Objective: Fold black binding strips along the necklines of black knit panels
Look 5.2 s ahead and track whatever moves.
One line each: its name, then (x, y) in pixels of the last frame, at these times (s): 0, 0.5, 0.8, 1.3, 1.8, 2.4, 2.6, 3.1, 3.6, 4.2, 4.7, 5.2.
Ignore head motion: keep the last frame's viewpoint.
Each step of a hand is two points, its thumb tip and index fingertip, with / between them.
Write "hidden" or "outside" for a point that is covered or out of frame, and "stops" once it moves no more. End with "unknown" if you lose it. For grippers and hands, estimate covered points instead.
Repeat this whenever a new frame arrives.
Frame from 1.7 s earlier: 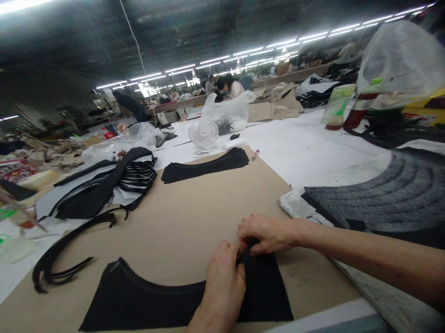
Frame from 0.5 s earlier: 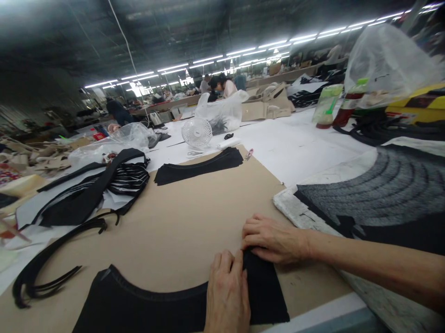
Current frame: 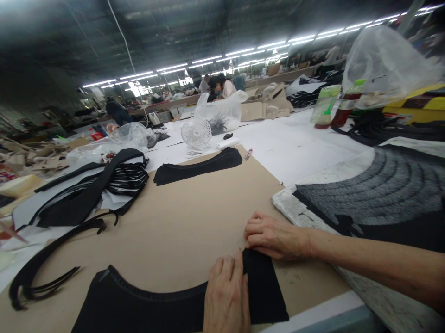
black knit panel with neckline binding: (178, 310) (179, 309) (177, 312) (178, 307) (177, 305) (178, 300) (179, 300) (179, 301) (179, 300) (179, 304) (179, 306) (175, 314)
left hand: (236, 275)/(242, 250) (232, 276)/(244, 255) (236, 277)/(245, 257) (235, 277)/(245, 248) (237, 273)/(247, 250) (236, 260)/(251, 242) (236, 261)/(253, 243) (236, 256)/(253, 242) (243, 261)/(253, 241) (238, 258)/(254, 241) (231, 262)/(248, 247) (223, 260)/(238, 248)
right hand: (256, 247)/(256, 252) (257, 245)/(250, 251) (258, 248)/(250, 253) (259, 244)/(247, 249) (263, 245)/(249, 251) (272, 257)/(259, 255) (271, 255)/(259, 254) (274, 257)/(260, 255) (274, 258)/(258, 255) (275, 260)/(258, 256) (274, 258)/(258, 255) (270, 253)/(249, 249)

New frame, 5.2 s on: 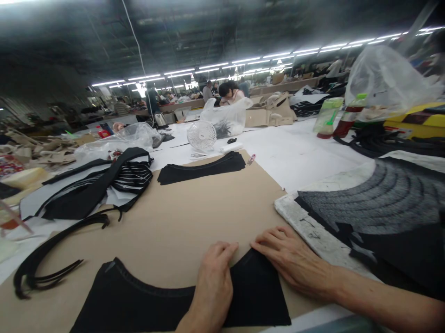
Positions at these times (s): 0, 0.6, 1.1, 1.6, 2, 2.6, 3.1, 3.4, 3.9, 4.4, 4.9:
black knit panel with neckline binding: (179, 308) (180, 305) (216, 296) (177, 303) (169, 306) (149, 305) (146, 301) (139, 303) (134, 305) (134, 303) (130, 313)
left hand: (226, 259)/(241, 248) (228, 287)/(237, 265) (201, 300)/(212, 276) (132, 302)/(150, 279) (133, 308)/(151, 280) (118, 294)/(132, 269) (103, 284)/(118, 269) (103, 287)/(119, 270) (108, 287)/(128, 263) (108, 273)/(126, 255) (109, 275)/(110, 269)
right hand: (272, 255)/(252, 250) (262, 275)/(236, 270) unknown

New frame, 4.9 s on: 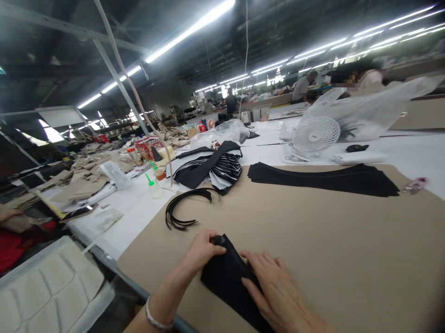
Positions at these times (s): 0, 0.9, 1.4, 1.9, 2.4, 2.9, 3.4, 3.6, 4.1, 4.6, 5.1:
black knit panel with neckline binding: (246, 303) outside outside (238, 327) outside outside outside outside outside outside outside
left hand: (226, 251)/(224, 245) (231, 305)/(227, 296) (233, 309)/(228, 323) (237, 312)/(232, 330) (241, 315)/(233, 309) (240, 317)/(228, 315) (230, 319)/(228, 327) (230, 324)/outside (230, 332)/outside (229, 327)/outside outside
right hand: (251, 277)/(240, 259) (242, 302)/(242, 315) (260, 318)/outside (267, 322)/outside outside/(246, 306) (255, 317)/(246, 321) (251, 317)/outside (254, 324)/outside (252, 332)/outside (254, 326)/outside (256, 327)/outside

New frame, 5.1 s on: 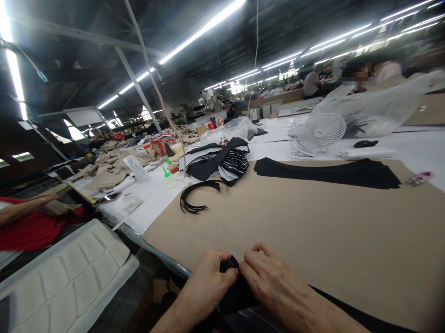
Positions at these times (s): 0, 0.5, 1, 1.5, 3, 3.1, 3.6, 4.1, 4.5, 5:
black knit panel with neckline binding: (243, 296) (242, 302) (257, 319) (262, 316) (248, 319) (250, 320) (262, 318) (262, 304) (252, 287) (246, 279)
left hand: (235, 273)/(235, 279) (239, 275)/(236, 278) (237, 275)/(237, 281) (241, 274)/(242, 277) (242, 274)/(248, 286) (242, 274)/(249, 286) (247, 279)/(255, 282) (237, 260)/(241, 258) (220, 241)/(227, 231) (230, 243)/(241, 245)
right hand: (254, 273)/(245, 283) (255, 276)/(246, 285) (256, 267)/(253, 286) (256, 265)/(253, 277) (258, 275)/(251, 284) (259, 275)/(254, 286) (266, 286)/(250, 267) (257, 266)/(247, 259) (253, 259)/(240, 251) (253, 260)/(239, 253)

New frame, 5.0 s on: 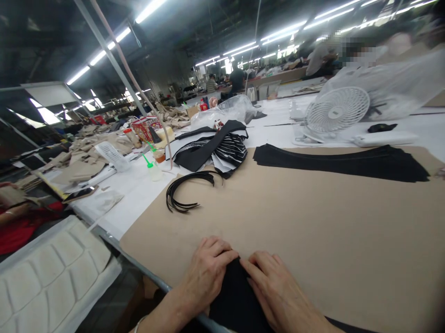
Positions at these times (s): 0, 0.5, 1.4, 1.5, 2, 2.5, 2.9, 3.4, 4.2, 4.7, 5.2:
black knit panel with neckline binding: (249, 310) (245, 306) (245, 312) (244, 312) outside outside outside outside (346, 152) (347, 149) (400, 165)
left hand: (227, 258)/(241, 259) (225, 257)/(238, 256) (220, 260)/(238, 252) (221, 261)/(238, 252) (222, 274)/(239, 265) (221, 261)/(222, 245) (215, 251)/(214, 240) (214, 254)/(217, 238) (270, 141)/(268, 139) (302, 171)/(301, 168) (427, 215)/(420, 210)
right hand: (257, 279)/(239, 269) (257, 278)/(238, 269) (264, 280)/(237, 257) (265, 279)/(238, 255) (254, 300)/(245, 267) (295, 313)/(281, 283) outside/(399, 303) outside/(424, 317) (415, 151)/(402, 156) (419, 158)/(415, 149) unknown

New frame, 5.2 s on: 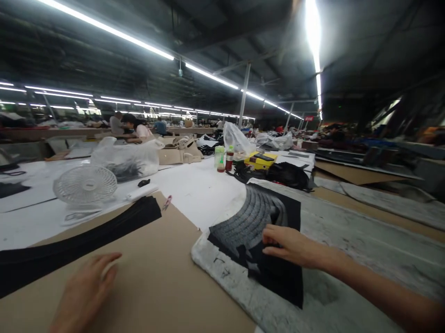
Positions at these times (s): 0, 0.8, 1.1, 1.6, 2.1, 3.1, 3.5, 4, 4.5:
black knit panel with gray glued edge: (274, 231) (266, 237) (266, 243) (266, 242) (267, 239) (267, 240) (277, 250) (303, 227) (282, 239)
left hand: (130, 264)/(136, 256) (268, 302)/(275, 290) (261, 299)/(272, 287) (241, 289)/(253, 284) (247, 299)/(253, 268) (247, 290)/(256, 269) (259, 294)/(267, 277) (256, 292)/(265, 282) (289, 275)/(292, 256)
right hand: (264, 251)/(266, 248) (285, 269)/(279, 271) (297, 300)/(296, 294) (276, 293)/(274, 286) (282, 289)/(272, 288) (286, 270)/(288, 279) (320, 254)/(321, 260) (371, 228)/(364, 235) (330, 252)/(327, 260)

